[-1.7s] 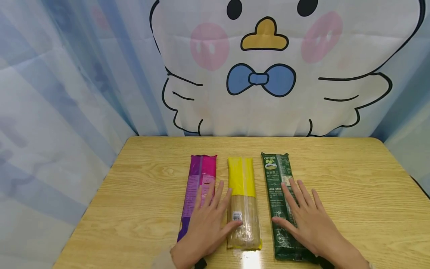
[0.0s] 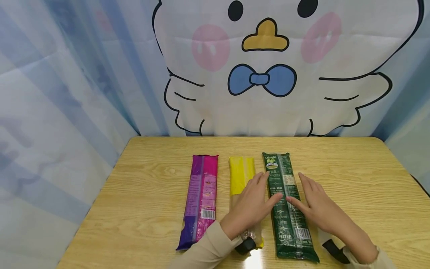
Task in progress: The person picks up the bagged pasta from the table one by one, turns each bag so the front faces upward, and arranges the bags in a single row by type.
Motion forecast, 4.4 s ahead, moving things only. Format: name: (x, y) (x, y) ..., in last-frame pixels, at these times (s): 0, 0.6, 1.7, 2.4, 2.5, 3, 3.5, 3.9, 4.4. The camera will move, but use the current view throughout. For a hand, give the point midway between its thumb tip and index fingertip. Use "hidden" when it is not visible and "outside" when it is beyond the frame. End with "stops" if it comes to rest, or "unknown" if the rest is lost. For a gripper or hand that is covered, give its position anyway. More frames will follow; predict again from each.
left hand: (275, 180) (276, 179) (275, 184) (275, 183) (275, 183) (280, 184) (282, 176) stops

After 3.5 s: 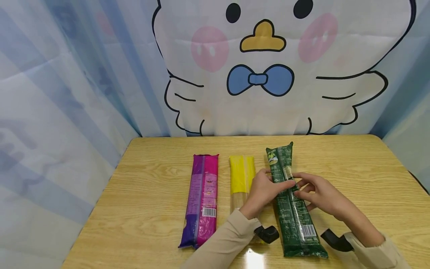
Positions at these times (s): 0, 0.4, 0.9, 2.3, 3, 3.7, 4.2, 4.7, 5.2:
green Olivoila spaghetti bag: (291, 198) (292, 198) (291, 198) (296, 195) (301, 189) (298, 187) (295, 187) (295, 189) (298, 190)
left hand: (281, 174) (283, 173) (282, 174) (285, 172) (285, 171) (291, 170) stops
right hand: (292, 183) (292, 185) (289, 189) (301, 183) (304, 177) (298, 179) (294, 179) (305, 176) (306, 178)

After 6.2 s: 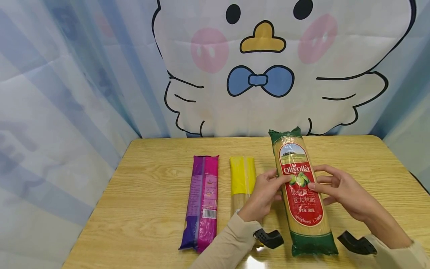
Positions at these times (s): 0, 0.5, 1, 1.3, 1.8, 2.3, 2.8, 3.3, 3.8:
left hand: (290, 172) (288, 174) (287, 174) (286, 172) (289, 175) (291, 179) (294, 181) (286, 178) (280, 177)

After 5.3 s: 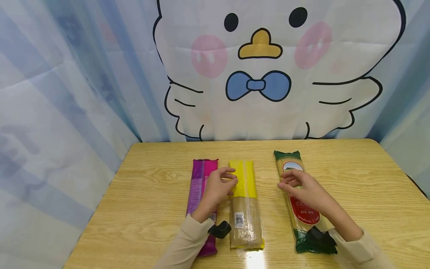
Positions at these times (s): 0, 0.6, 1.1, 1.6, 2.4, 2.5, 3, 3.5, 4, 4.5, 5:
left hand: (238, 175) (231, 179) (232, 183) (233, 185) (235, 186) (235, 186) (235, 185) (236, 184) (238, 180) (244, 179) (244, 177)
right hand: (279, 180) (268, 187) (264, 190) (259, 191) (255, 195) (255, 195) (255, 194) (254, 193) (254, 190) stops

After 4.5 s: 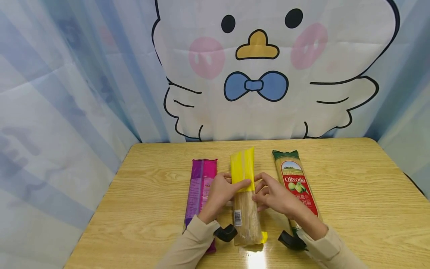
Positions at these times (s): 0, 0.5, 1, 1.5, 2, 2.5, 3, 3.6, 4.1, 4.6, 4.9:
yellow and clear spaghetti bag: (245, 197) (245, 194) (245, 192) (247, 190) (248, 191) (250, 191) (251, 189) (249, 189) (249, 189) (246, 189) (244, 190)

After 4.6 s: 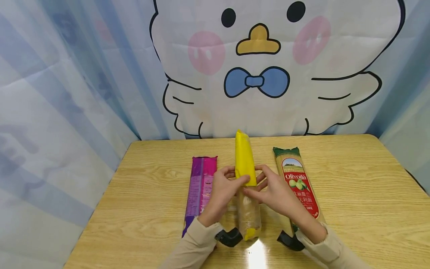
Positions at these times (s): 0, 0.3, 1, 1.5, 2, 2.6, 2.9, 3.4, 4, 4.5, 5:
right hand: (248, 178) (250, 177) (255, 179) (256, 180) (254, 177) (255, 176) (256, 175) (257, 177) (258, 179) stops

